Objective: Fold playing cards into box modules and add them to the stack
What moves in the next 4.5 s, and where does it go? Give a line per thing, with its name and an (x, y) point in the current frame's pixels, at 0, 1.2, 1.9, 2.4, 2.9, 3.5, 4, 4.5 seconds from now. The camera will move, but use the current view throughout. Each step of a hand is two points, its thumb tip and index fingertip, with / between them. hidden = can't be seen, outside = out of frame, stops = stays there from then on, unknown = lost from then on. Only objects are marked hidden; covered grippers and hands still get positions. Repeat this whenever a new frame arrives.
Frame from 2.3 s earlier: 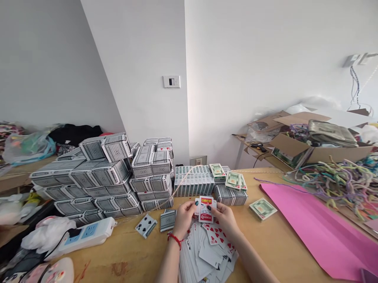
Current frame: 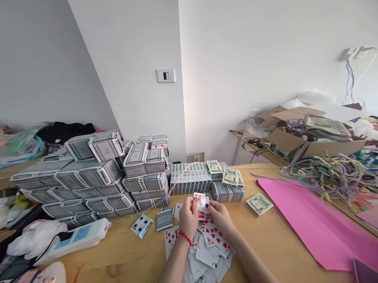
folded card module with red POKER label card: (201, 206) (202, 208) (196, 212) (194, 211) (200, 208) (201, 212) stops
left hand: (194, 202)/(196, 207) (196, 203)/(198, 207) (203, 206)/(204, 206) (199, 201)/(200, 205) (195, 202)/(198, 206) (196, 204)/(200, 199) (197, 204)/(200, 202) (197, 202)/(199, 203)
right hand: (206, 204)/(200, 204) (205, 207)/(207, 210) (200, 211)/(205, 215) (198, 212)/(203, 216) (206, 203)/(210, 211) (208, 203)/(208, 205) (206, 204)/(204, 202) (208, 201)/(206, 205)

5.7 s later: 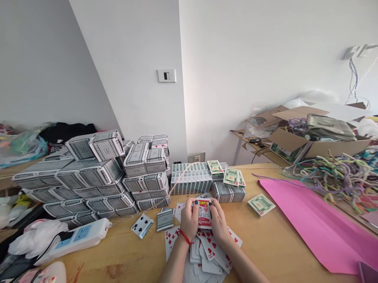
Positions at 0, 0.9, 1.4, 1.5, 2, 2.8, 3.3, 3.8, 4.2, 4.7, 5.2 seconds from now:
folded card module with red POKER label card: (204, 214) (205, 214) (206, 218) (207, 217) (204, 214) (202, 213) (199, 204) (201, 212) (198, 217) (199, 207) (202, 209)
left hand: (197, 204)/(199, 205) (199, 206)/(201, 205) (198, 208)/(201, 210) (198, 208)/(202, 210) (204, 209)/(203, 205) (199, 201)/(199, 203) (195, 201)/(195, 205) (196, 203)/(199, 205) (197, 205)/(198, 211) (192, 201)/(196, 200) (196, 204)/(200, 201)
right hand: (210, 206)/(206, 205) (209, 207)/(208, 205) (207, 208)/(207, 208) (209, 205)/(206, 206) (206, 203)/(208, 209) (208, 202)/(211, 211) (205, 205)/(205, 207) (204, 205)/(204, 210) (201, 211)/(209, 219) (205, 204)/(204, 212) (207, 206)/(205, 206)

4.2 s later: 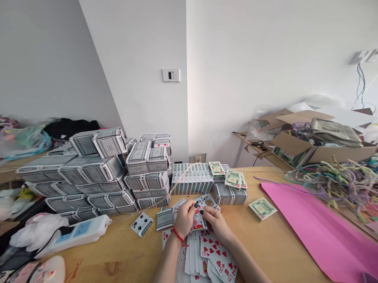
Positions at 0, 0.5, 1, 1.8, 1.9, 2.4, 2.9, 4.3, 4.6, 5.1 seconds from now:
folded card module with red POKER label card: (198, 218) (199, 208) (202, 210) (200, 217) (200, 218) (199, 215) (199, 208) (201, 207) stops
left hand: (197, 205)/(198, 211) (193, 201)/(197, 200) (196, 205)/(200, 202) (194, 207)/(198, 209) (194, 208)/(198, 208) (200, 206)/(195, 210) (194, 202)/(197, 197) (188, 200)/(189, 197) (198, 215)/(200, 214) (201, 219)/(204, 200)
right hand: (202, 211)/(209, 220) (206, 205)/(204, 213) (208, 207)/(205, 207) (202, 206)/(202, 211) (202, 207)/(202, 213) (202, 208)/(202, 211) (197, 213)/(205, 218) (208, 201)/(197, 206) (207, 204)/(202, 204) (209, 202)/(207, 199)

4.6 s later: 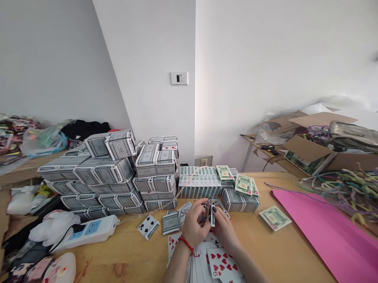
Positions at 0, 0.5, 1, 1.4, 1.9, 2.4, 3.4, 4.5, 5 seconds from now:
left hand: (206, 221)/(208, 220) (208, 225)/(212, 205) (207, 227)/(211, 206) (207, 224)/(212, 205) (209, 226)/(214, 205) (204, 209)/(211, 206) (203, 213)/(207, 213) (204, 221)/(209, 214) (209, 230)/(211, 211)
right hand: (215, 210)/(209, 210) (217, 208)/(215, 204) (213, 210)/(213, 204) (212, 211)/(210, 205) (211, 212)/(208, 209) (208, 217)/(217, 200) (212, 216)/(210, 217) (212, 219)/(213, 215) (212, 217)/(212, 200)

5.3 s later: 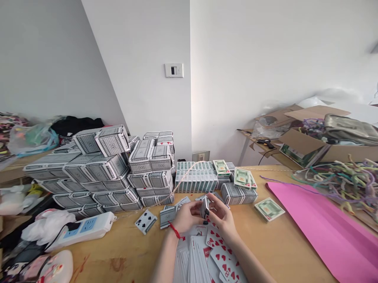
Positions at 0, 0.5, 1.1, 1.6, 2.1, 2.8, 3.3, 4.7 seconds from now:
left hand: (207, 225)/(207, 204) (204, 221)/(204, 199) (205, 220)/(205, 201) (204, 219)/(207, 201) (199, 213)/(202, 194) (198, 202)/(198, 199) (205, 206)/(202, 206) (200, 201)/(198, 214)
right hand: (210, 210)/(209, 195) (212, 203)/(206, 207) (213, 203)/(209, 208) (215, 202)/(211, 210) (213, 207)/(209, 202) (206, 208)/(204, 204) (207, 216)/(212, 219) (209, 206)/(209, 211)

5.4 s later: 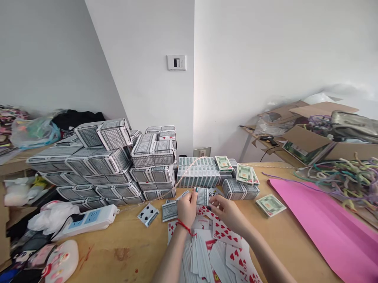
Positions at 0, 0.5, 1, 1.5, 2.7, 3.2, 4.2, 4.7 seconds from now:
folded card module with red POKER label card: (202, 197) (196, 195) (188, 195) stops
red hearts number card: (221, 230) (220, 230) (218, 210) (204, 192) (202, 187) (203, 190) (210, 193) (203, 192)
black-suit face card: hidden hidden hidden (219, 203) (212, 201) (220, 197) (217, 201) (211, 195)
left hand: (196, 192)/(197, 206) (191, 192)/(186, 186) (211, 205)/(210, 214) (196, 192)/(199, 197) (194, 191)/(197, 195) (196, 191)/(198, 198) (210, 202)/(208, 206) (207, 198)/(206, 192)
right hand: (211, 208)/(211, 208) (230, 235)/(227, 225) (222, 203)/(223, 210) (222, 207)/(220, 197) (224, 201)/(223, 207) (227, 192)/(224, 196) (217, 195)/(220, 203) (216, 197)/(216, 204)

